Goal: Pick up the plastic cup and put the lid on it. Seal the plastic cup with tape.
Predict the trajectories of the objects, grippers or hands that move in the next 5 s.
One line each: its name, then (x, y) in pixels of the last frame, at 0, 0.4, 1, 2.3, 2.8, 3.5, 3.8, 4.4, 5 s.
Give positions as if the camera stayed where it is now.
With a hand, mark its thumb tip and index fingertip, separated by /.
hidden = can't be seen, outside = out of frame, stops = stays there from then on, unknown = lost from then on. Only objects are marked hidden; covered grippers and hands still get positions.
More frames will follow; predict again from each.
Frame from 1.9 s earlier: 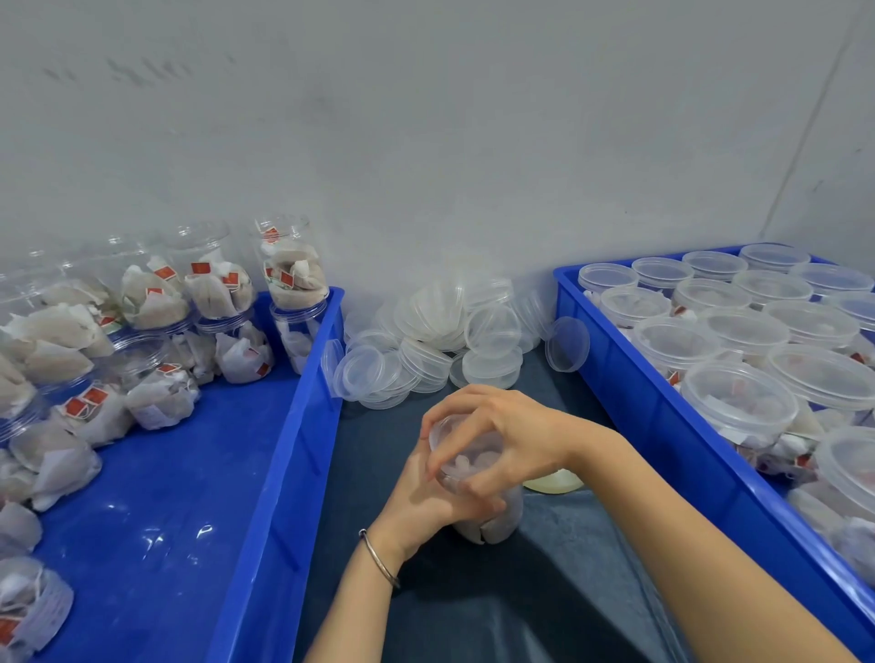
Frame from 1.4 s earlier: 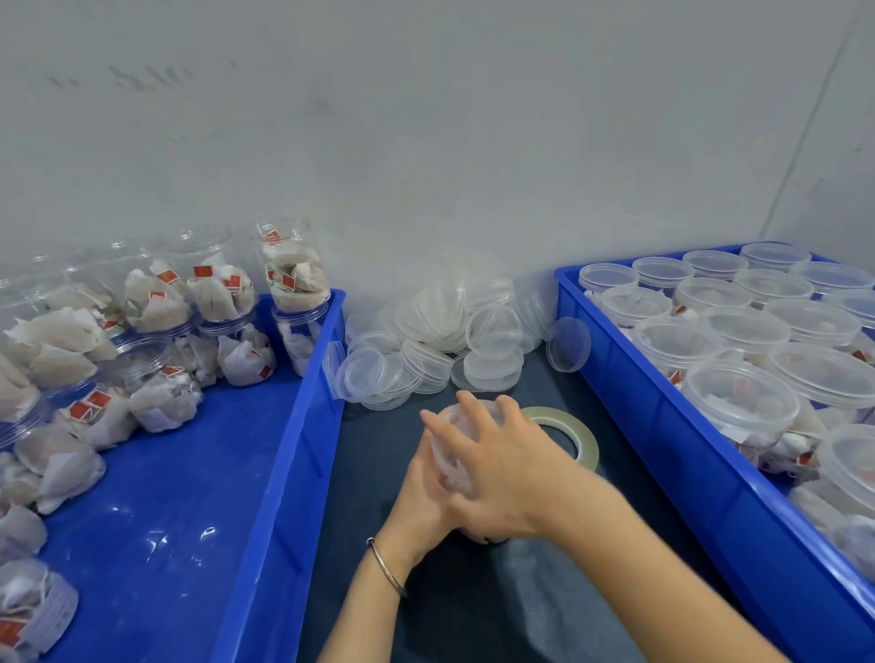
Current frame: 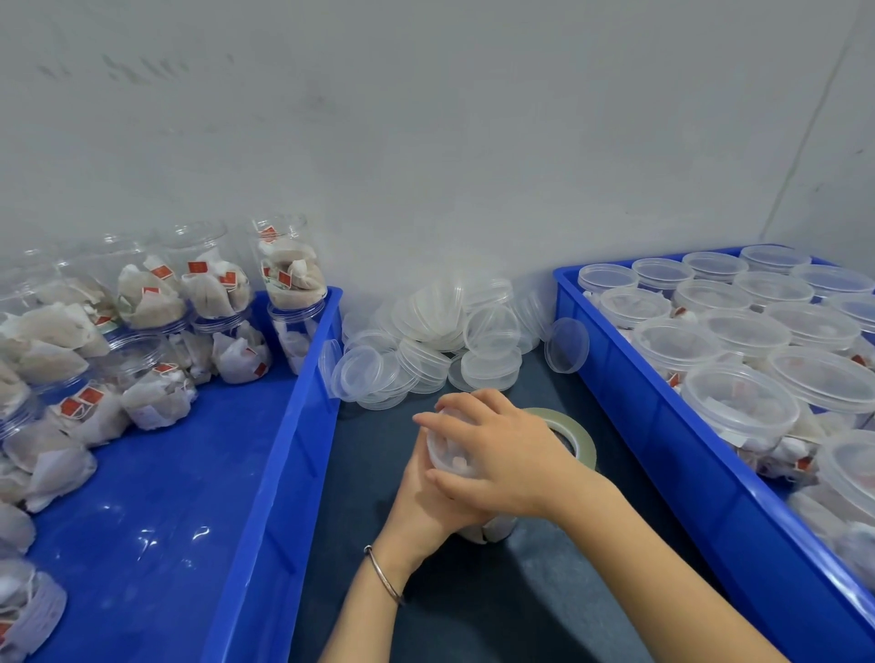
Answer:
clear plastic cup of tea bags: hidden (476, 508) (473, 482) (435, 454) stops
roll of clear yellowish tape: (554, 444) (554, 444) (547, 451) (557, 395) (548, 409) (552, 410) (556, 408) (558, 407) (587, 394)
right hand: (424, 469)/(412, 409) (420, 455)/(425, 400) (534, 493)/(537, 453) (595, 397)/(567, 410) (572, 410)/(553, 423) (585, 412)/(561, 419) (595, 411)/(571, 421) (587, 414)/(565, 422) (574, 420)/(594, 441)

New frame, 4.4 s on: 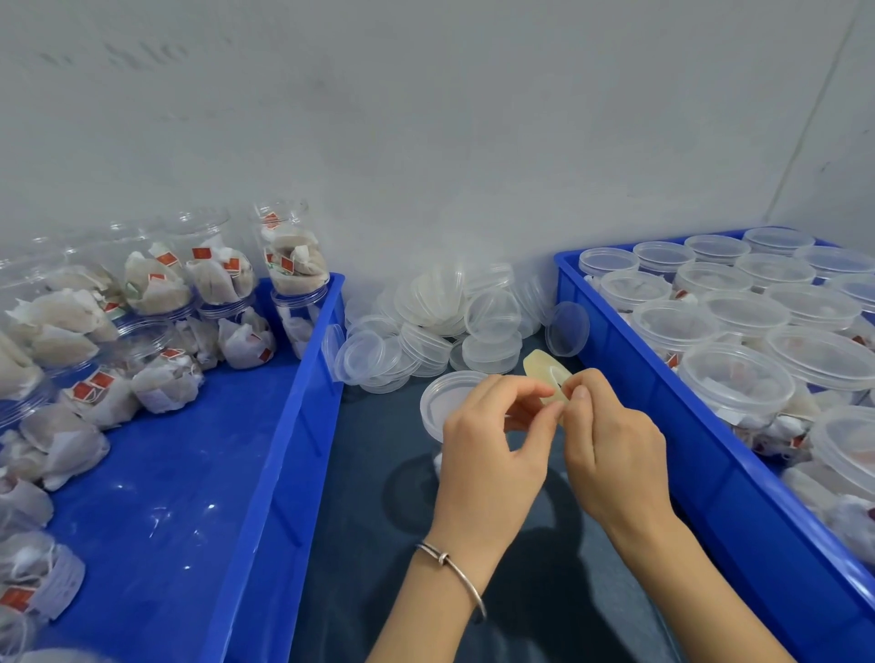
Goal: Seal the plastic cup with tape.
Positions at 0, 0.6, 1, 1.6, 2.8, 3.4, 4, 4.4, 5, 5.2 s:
clear plastic cup of tea bags: (442, 458) (442, 458) (442, 458) (465, 452) (468, 446) (451, 434) (466, 472) (460, 461) (454, 472) (454, 477)
round clear plastic lid: (453, 403) (453, 403) (453, 403) (458, 397) (470, 391) (450, 383) (461, 415) (457, 406) (460, 406) (465, 400)
roll of clear yellowish tape: (552, 380) (581, 369) (588, 399) (545, 375) (547, 380) (580, 370) (491, 364) (505, 373) (527, 367) (513, 365)
left hand: (550, 404)/(551, 399) (410, 391)/(418, 396) (419, 457)/(422, 465) (418, 427)/(419, 435) (429, 417)/(420, 382) (480, 448)/(429, 387) (467, 499)/(443, 409) (459, 482)/(426, 378) (478, 440)/(460, 377) (477, 433)/(463, 386)
right hand: (582, 388)/(561, 399) (570, 395)/(590, 416) (550, 433)/(584, 444) (520, 404)/(531, 405) (512, 399)/(530, 410) (567, 395)/(588, 405) (487, 389)/(500, 395) (500, 393)/(517, 405) (511, 401)/(545, 403) (507, 397)/(527, 396)

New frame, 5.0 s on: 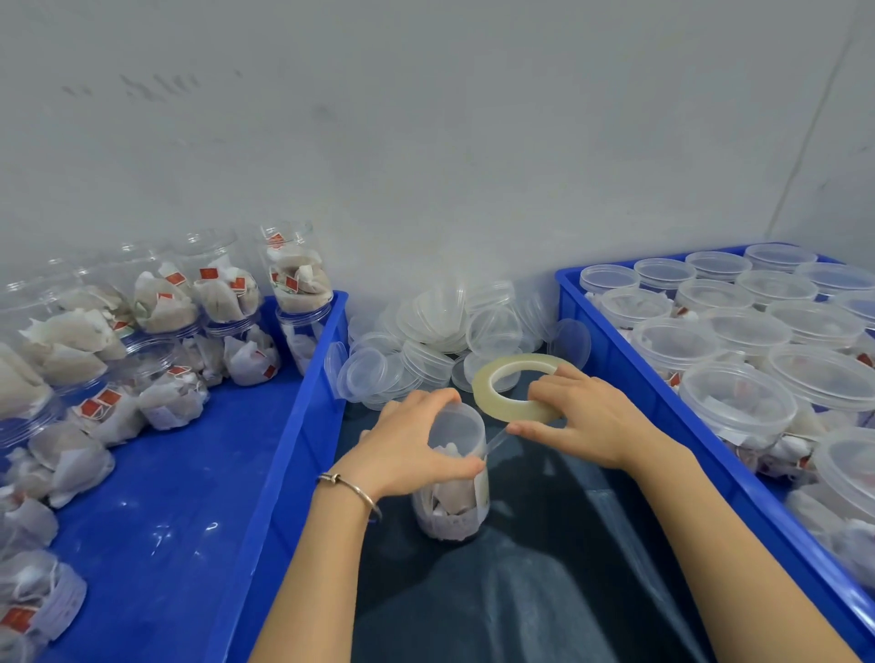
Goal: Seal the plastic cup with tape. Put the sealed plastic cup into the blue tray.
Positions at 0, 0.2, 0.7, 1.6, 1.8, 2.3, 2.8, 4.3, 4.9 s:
clear plastic cup of tea bags: (451, 495) (453, 500) (478, 512) (469, 500) (467, 497) (441, 470) (461, 462) (785, 455) (760, 449)
round clear plastic lid: (453, 432) (460, 426) (451, 422) (436, 415) (433, 408) (434, 394) (443, 405) (798, 418) (777, 420)
roll of clear yellowish tape: (526, 387) (512, 385) (508, 384) (540, 399) (545, 399) (576, 390) (515, 437) stops
left hand: (477, 461)/(460, 396) (477, 453)/(463, 406) (496, 417)/(464, 401) (477, 410)/(467, 397) (476, 408)/(466, 395) (453, 396)/(440, 392) (482, 387)/(473, 384) (715, 422)/(720, 413) (727, 435)/(729, 382)
right hand: (510, 421)/(545, 422) (507, 416)/(527, 415) (494, 412)/(515, 416) (498, 417)/(529, 434) (501, 417)/(534, 439) (554, 408)/(591, 443) (469, 489)/(487, 380) (693, 461)/(748, 363) (749, 465)/(750, 388)

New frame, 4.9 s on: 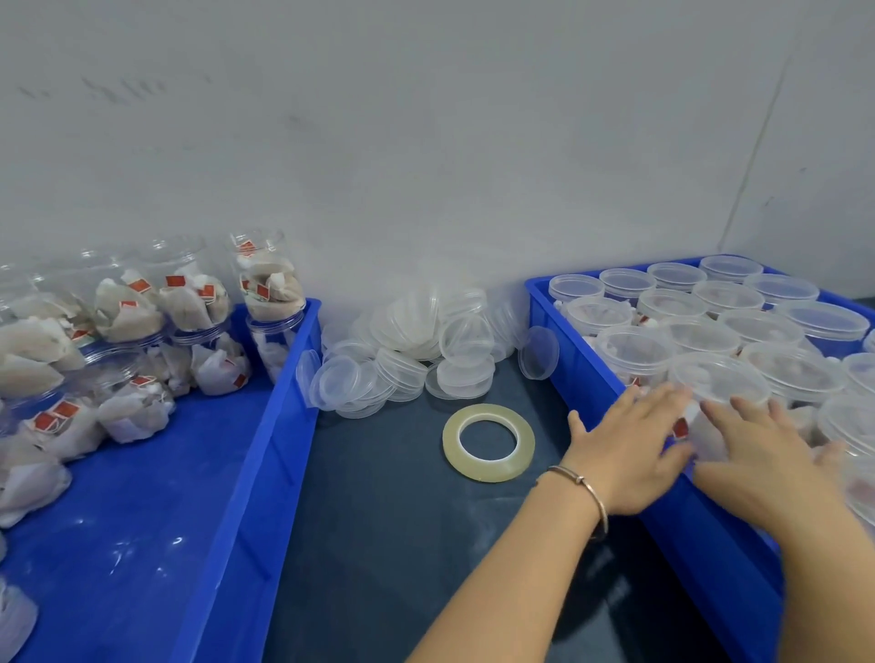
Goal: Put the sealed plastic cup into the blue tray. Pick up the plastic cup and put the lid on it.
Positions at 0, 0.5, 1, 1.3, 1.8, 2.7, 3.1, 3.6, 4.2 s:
clear plastic cup of tea bags: (25, 353) (25, 353) (25, 353) (25, 353) (25, 353) (62, 349) (73, 344) (94, 310) (352, 362)
clear plastic cup of tea bags: (130, 401) (130, 401) (130, 401) (126, 375) (152, 394) (196, 411) stops
left hand: (680, 436)/(682, 386) (276, 387)/(276, 369) (131, 411)/(68, 366) (143, 391)/(102, 360) (148, 404)/(129, 399) (182, 382)/(135, 312) (186, 387)/(116, 329) (112, 328)/(105, 322) (373, 342)/(365, 358)
right hand: (700, 464)/(701, 392) (301, 413)/(273, 386) (182, 467)/(178, 452) (175, 473)/(172, 463) (177, 471)/(178, 468) (168, 464)/(162, 446) (171, 466)/(167, 453) (178, 454)/(168, 441) (459, 402)/(471, 359)

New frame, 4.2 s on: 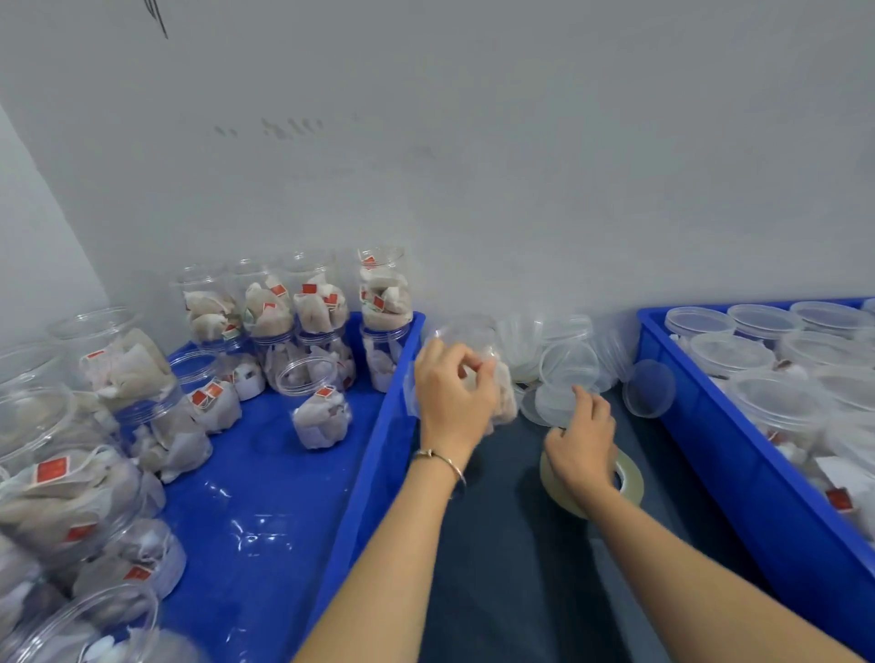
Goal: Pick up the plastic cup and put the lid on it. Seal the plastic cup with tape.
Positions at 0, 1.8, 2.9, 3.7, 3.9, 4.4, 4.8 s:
roll of clear yellowish tape: (592, 480) (592, 480) (592, 480) (615, 418) (597, 422) (601, 420) (607, 417)
clear plastic cup of tea bags: (472, 379) (558, 527) (580, 534) (591, 510) stops
round clear plastic lid: hidden (542, 455) (565, 463) (588, 455) stops
left hand: (487, 361)/(480, 376) (551, 450)/(541, 419) (601, 510)/(576, 455) (552, 402)/(532, 367) (586, 390)/(572, 362) (593, 417)/(591, 414) (618, 425)/(614, 404)
right hand: (562, 430)/(576, 387) (488, 481)/(502, 413) (510, 471)/(516, 425) (609, 420)/(623, 447) (585, 427)/(610, 440) (637, 440)/(612, 430) (646, 434)/(619, 424)

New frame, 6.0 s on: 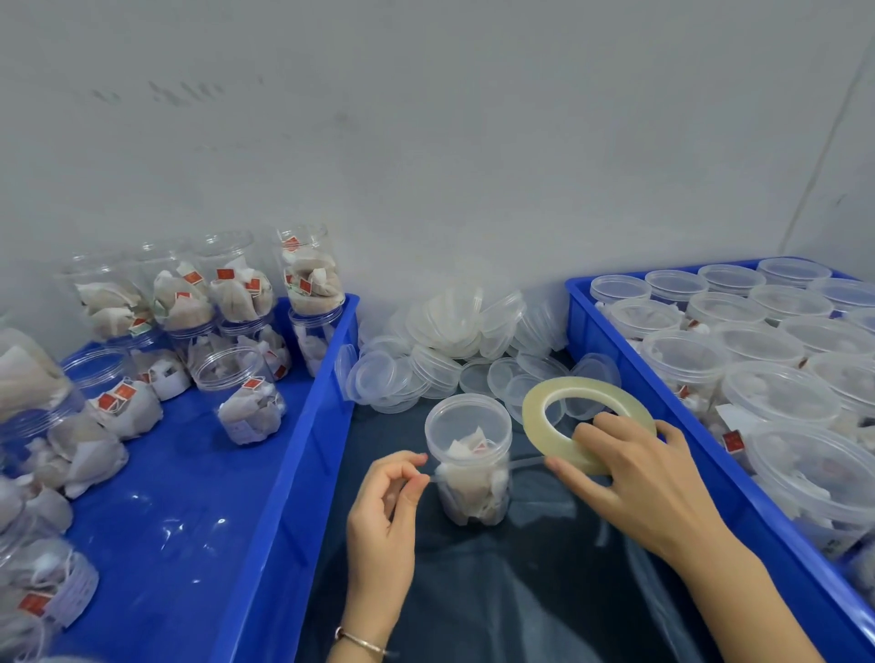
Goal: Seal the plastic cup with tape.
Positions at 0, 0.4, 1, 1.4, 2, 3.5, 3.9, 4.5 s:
roll of clear yellowish tape: (587, 424) (573, 411) (550, 402) (541, 413) (554, 382) (534, 380) (522, 381) (540, 389)
clear plastic cup of tea bags: (473, 478) (473, 478) (463, 463) (447, 458) (459, 489) (474, 495) (438, 469) (441, 454)
round clear plastic lid: (469, 428) (469, 428) (459, 415) (435, 417) (454, 437) (471, 422) (444, 421) (446, 415)
left hand: (421, 480)/(426, 487) (428, 456)/(426, 470) (420, 441)/(418, 422) (509, 460)/(415, 410) (481, 524)/(451, 439) (505, 435)/(488, 393) (499, 416)/(485, 393) (501, 410)/(494, 399)
right hand: (557, 459)/(587, 468) (542, 436)/(573, 446) (525, 427)/(543, 439) (508, 449)/(534, 457) (546, 408)/(567, 415) (526, 413)/(545, 420) (503, 407)/(523, 413) (512, 413)/(538, 428)

